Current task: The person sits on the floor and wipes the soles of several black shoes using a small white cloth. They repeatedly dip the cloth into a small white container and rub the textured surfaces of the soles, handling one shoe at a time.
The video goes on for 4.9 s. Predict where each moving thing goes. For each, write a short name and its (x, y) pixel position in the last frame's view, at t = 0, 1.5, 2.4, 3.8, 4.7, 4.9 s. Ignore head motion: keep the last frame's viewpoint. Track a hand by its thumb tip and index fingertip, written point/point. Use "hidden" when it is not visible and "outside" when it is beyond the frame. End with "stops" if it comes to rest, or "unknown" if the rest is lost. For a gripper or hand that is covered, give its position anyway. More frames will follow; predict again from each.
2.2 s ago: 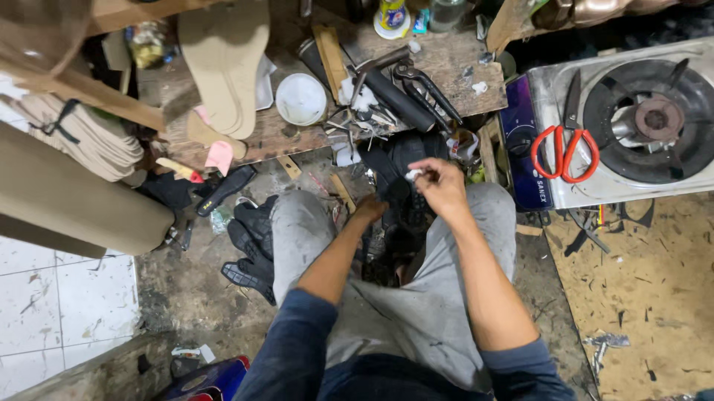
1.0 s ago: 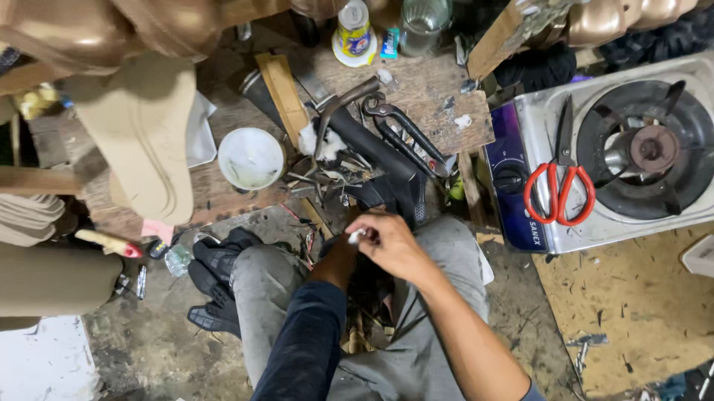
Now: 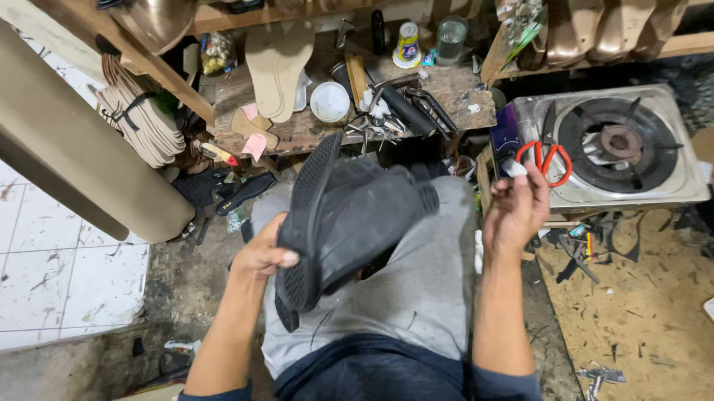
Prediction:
small white cloth: (514, 168) (409, 203) (360, 125) (296, 132) (247, 253) (262, 191)
stack of black rubber soles: (351, 223) (338, 285) (275, 249) stops
black rubber shoe sole: hidden (346, 262) (307, 243) (278, 185) (277, 176) (274, 176)
left hand: (292, 258)/(313, 235) (338, 275)/(363, 269) (289, 249)/(290, 220) (252, 182)/(267, 153) (247, 177)/(263, 141) (245, 179)/(260, 140)
right hand: (524, 178)/(530, 165) (417, 209)/(416, 195) (362, 133)/(364, 118) (305, 139)/(305, 124) (263, 253)/(251, 239) (272, 204)/(260, 188)

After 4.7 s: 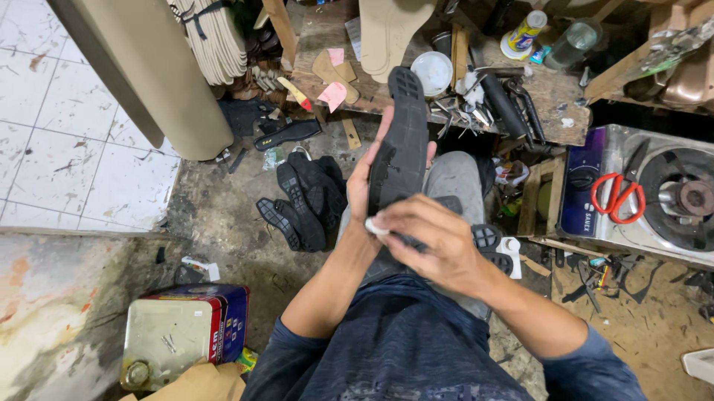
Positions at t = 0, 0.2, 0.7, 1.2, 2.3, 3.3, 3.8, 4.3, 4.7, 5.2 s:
small white cloth: (376, 226) (406, 170) (376, 224) (403, 198) (441, 194) (421, 162) (375, 213) (435, 78) (438, 76) (408, 142)
black rubber shoe sole: (400, 150) (400, 151) (401, 146) (383, 148) (379, 155) (406, 200) (391, 192) (373, 227) (356, 208) (382, 178)
left hand: (376, 144)/(393, 109) (375, 147)/(394, 108) (371, 144)/(395, 106) (353, 142)/(379, 102) (341, 145)/(389, 117) (386, 189)/(412, 152) (351, 175)/(394, 155) (355, 221)/(372, 196) (334, 207)/(351, 186) (347, 177)/(378, 146)
right hand: (389, 229)/(387, 215) (409, 184)/(408, 168) (390, 236)/(387, 220) (407, 215)/(406, 200) (452, 198)/(443, 187) (422, 176)/(429, 159) (386, 217)/(384, 204) (436, 82)/(437, 70) (433, 82)/(434, 71) (415, 153)/(415, 137)

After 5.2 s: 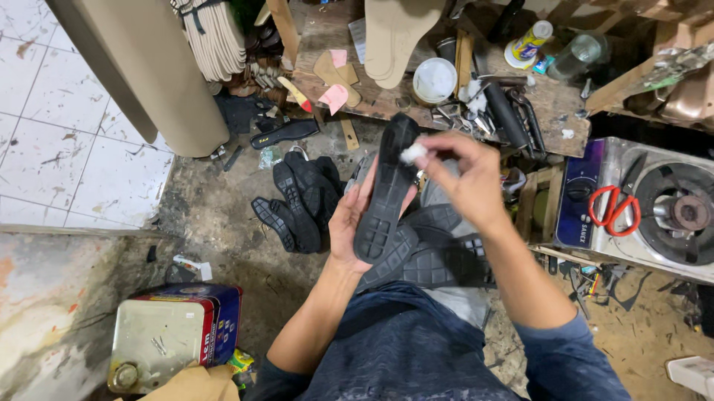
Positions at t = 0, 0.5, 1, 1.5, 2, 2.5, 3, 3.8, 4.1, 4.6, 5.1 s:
small white cloth: (414, 154) (388, 219) (394, 224) (379, 256) (398, 234) (434, 171) (426, 175) (439, 181) (398, 221) (388, 247) (385, 253)
black rubber shoe sole: (387, 189) (396, 182) (400, 178) (388, 173) (391, 175) (401, 179) (407, 188) (393, 186) (389, 183) (368, 175) (330, 175)
left hand: (352, 188)/(384, 156) (357, 185)/(396, 156) (364, 183)/(400, 150) (371, 190)/(381, 138) (367, 201)/(384, 143) (369, 214)/(396, 153) (380, 225)/(406, 163) (362, 219)/(386, 157) (365, 214)/(384, 152) (349, 203)/(350, 145) (311, 193)/(303, 147)
right hand: (421, 165)/(422, 148) (397, 224)/(395, 209) (396, 242)/(396, 226) (389, 267)/(383, 251) (407, 240)/(404, 223) (439, 181)/(443, 168) (429, 186)/(434, 171) (445, 193)/(447, 177) (404, 234)/(403, 221) (393, 260)/(392, 248) (391, 261)/(390, 247)

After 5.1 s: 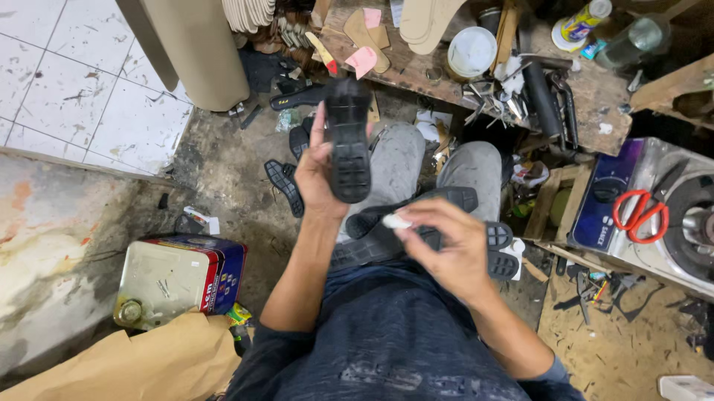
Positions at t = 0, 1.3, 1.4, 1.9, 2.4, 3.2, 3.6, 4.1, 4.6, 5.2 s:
small white cloth: (396, 222) (467, 175) (475, 170) (487, 57) (470, 58) (422, 137) (399, 183) (394, 202) (409, 181) (378, 227)
black rubber shoe sole: (348, 139) (314, 148) stops
black rubber shoe sole: hidden (369, 193) (357, 214) (384, 214) (365, 221) (403, 159) (415, 160) (412, 165) stops
left hand: (328, 152)/(325, 105) (359, 195)/(358, 200) (345, 198)/(358, 202) (415, 263)/(407, 219) (362, 206)/(378, 184) (383, 139)/(402, 110) (397, 146)/(415, 112) (395, 146)/(414, 115) (389, 148)/(407, 114) (390, 145)/(408, 115)
right hand: (401, 231)/(402, 216) (470, 184)/(479, 169) (477, 179)/(487, 164) (484, 61)/(492, 50) (465, 61)/(467, 50) (429, 149)/(434, 132) (408, 195)/(409, 178) (399, 212)/(398, 197) (414, 191)/(417, 178) (389, 240)/(388, 226)

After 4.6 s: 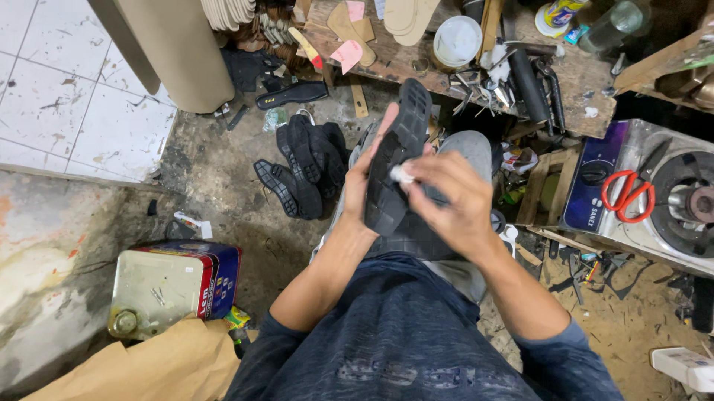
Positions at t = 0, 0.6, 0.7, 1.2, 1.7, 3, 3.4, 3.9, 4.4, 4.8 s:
small white cloth: (402, 174) (374, 222) (376, 225) (388, 225) (492, 123) (461, 51) (487, 59) (428, 118) (436, 126) (401, 165)
black rubber shoe sole: (397, 157) (400, 155) (394, 156) (378, 154) (389, 164) (329, 218) (355, 204) (391, 198) (395, 209) (391, 209)
left hand: (380, 141)/(396, 107) (380, 139)/(397, 107) (379, 139)/(393, 106) (356, 131)/(374, 103) (352, 139)/(401, 128) (304, 194)/(316, 157) (330, 178)/(349, 135) (373, 182)/(390, 127) (387, 203)/(400, 143) (363, 190)/(393, 136)
right hand: (408, 184)/(410, 170) (385, 235)/(384, 220) (384, 238)/(382, 222) (398, 241)/(392, 226) (505, 127)/(491, 122) (451, 53)/(452, 42) (473, 56)/(477, 43) (432, 134)/(443, 112) (437, 136)/(449, 118) (405, 177)/(415, 165)

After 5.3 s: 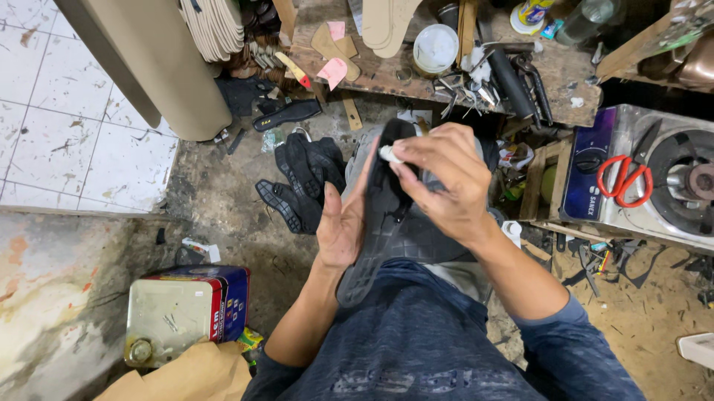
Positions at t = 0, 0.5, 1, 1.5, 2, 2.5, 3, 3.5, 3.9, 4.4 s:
small white cloth: (389, 154) (385, 182) (393, 179) (398, 176) (402, 173) (394, 172) (365, 220) (370, 205) (355, 229) (362, 233)
black rubber shoe sole: (377, 212) (361, 204) (322, 208) (365, 199) (375, 190) (388, 189) (380, 176) (380, 174) (379, 173) (364, 172)
left hand: (326, 187)/(379, 144) (324, 166)/(356, 155) (301, 189)/(324, 180) (346, 194)/(371, 166) (357, 204)/(377, 151) (356, 198)/(387, 158) (325, 175)/(380, 143) (328, 168)/(375, 137) (335, 161)/(374, 138) (323, 154)/(364, 131)
right hand: (394, 168)/(400, 154) (392, 192)/(392, 175) (398, 188)/(399, 172) (403, 188)/(405, 169) (407, 185)/(409, 166) (400, 185)/(404, 170) (373, 228)/(375, 214) (375, 220)/(376, 205) (367, 241)/(364, 225) (371, 245)/(366, 230)

